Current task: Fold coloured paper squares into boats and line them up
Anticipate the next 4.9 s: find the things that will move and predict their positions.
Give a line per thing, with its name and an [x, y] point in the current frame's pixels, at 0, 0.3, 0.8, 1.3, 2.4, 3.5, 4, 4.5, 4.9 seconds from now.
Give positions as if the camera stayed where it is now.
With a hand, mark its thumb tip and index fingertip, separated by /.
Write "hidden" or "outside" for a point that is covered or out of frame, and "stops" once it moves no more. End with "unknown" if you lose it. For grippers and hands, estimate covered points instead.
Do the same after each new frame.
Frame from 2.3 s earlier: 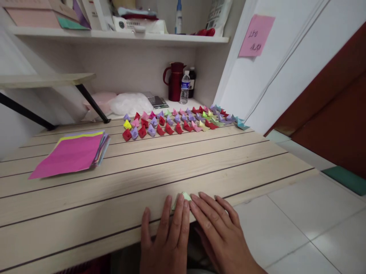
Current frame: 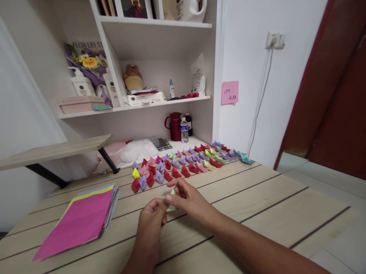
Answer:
light green folded paper: [171, 199] [175, 205] [177, 198] [171, 197] [167, 192] [170, 193] stops
left hand: [171, 198]/[169, 208] [174, 197]/[174, 204] [175, 199]/[174, 199] [167, 196]/[166, 195] [166, 196]/[169, 201] [167, 195]/[170, 206] [166, 194]/[169, 213] [170, 196]/[171, 209] [171, 196]/[173, 207]
right hand: [166, 196]/[168, 189] [170, 191]/[177, 197] [173, 186]/[177, 192] [174, 189]/[175, 192] [175, 190]/[170, 176] [170, 200]/[160, 185] [171, 209]/[161, 186] [172, 202]/[161, 189] [171, 199]/[161, 190]

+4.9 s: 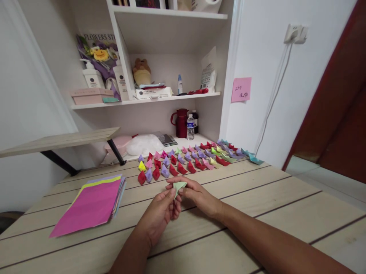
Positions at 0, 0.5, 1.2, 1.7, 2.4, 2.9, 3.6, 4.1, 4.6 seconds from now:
left hand: [178, 189]/[180, 200] [181, 190]/[184, 198] [180, 192]/[186, 201] [181, 192]/[186, 200] [173, 185]/[176, 188] [176, 187]/[176, 187] [173, 184]/[177, 190] [173, 187]/[175, 190] [170, 185]/[172, 189]
right hand: [178, 192]/[168, 182] [177, 190]/[177, 178] [187, 192]/[176, 191] [186, 188]/[179, 184] [184, 188]/[177, 192] [179, 185]/[179, 189] [182, 183]/[180, 187] [180, 187]/[174, 184] [182, 176]/[179, 197]

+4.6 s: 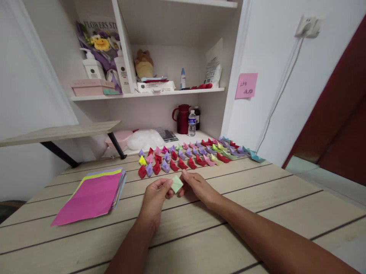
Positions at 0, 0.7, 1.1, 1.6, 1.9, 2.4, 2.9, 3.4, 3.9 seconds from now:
light green folded paper: [177, 184] [175, 184] [178, 172] [172, 179] [172, 180] [174, 184] stops
left hand: [171, 179]/[173, 183] [169, 179]/[171, 182] [166, 176]/[167, 176] [170, 180]/[171, 181] [169, 179]/[168, 181] [172, 182]/[170, 184] [166, 177]/[163, 179] [168, 178]/[167, 179] [170, 179]/[170, 180]
right hand: [184, 170]/[180, 191] [176, 185]/[180, 192] [180, 173]/[183, 181] [174, 181]/[177, 189] [175, 183]/[175, 176] [176, 182]/[177, 184] stops

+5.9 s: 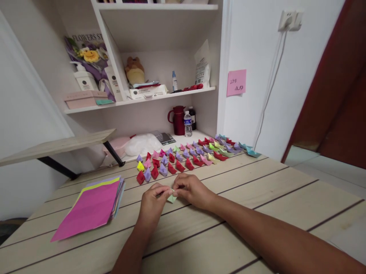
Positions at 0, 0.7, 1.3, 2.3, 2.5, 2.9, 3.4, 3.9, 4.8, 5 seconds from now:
light green folded paper: [172, 197] [170, 194] [176, 176] [172, 180] [172, 181] [170, 184] [169, 185] [166, 183] [169, 182] [169, 183]
left hand: [172, 189]/[170, 190] [167, 182]/[168, 186] [161, 180]/[166, 185] [165, 181]/[168, 187] [167, 182]/[170, 193] [163, 181]/[166, 195] [164, 181]/[167, 188] [160, 181]/[162, 192] [165, 181]/[167, 190] [164, 181]/[166, 191]
right hand: [173, 193]/[174, 196] [171, 192]/[175, 191] [178, 174]/[179, 179] [175, 179]/[179, 182] [174, 179]/[179, 182] [175, 182]/[176, 185] [175, 183]/[174, 185] [168, 195]/[166, 173] [175, 185]/[173, 179] [175, 184]/[172, 179]

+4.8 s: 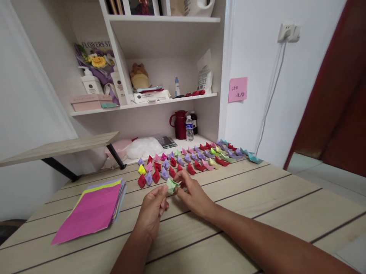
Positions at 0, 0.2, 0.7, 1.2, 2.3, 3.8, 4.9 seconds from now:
light green folded paper: [172, 186] [171, 187] [171, 187] [171, 189] [169, 188] [178, 198] [177, 200]
left hand: [167, 185]/[169, 195] [166, 185]/[168, 195] [166, 185]/[169, 193] [166, 185]/[166, 197] [167, 184]/[167, 196] [175, 195]/[171, 185] [172, 189]/[171, 190]
right hand: [177, 190]/[175, 183] [177, 189]/[174, 184] [178, 190]/[175, 187] [179, 193]/[172, 187] [175, 190]/[173, 184] [180, 193]/[178, 194] [181, 196]/[178, 197]

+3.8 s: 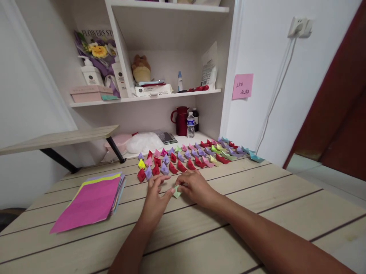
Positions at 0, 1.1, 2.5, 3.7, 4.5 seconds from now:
left hand: [174, 189]/[170, 179] [171, 184]/[171, 184] [175, 187]/[172, 183] [173, 186]/[172, 182] [177, 192]/[175, 192]

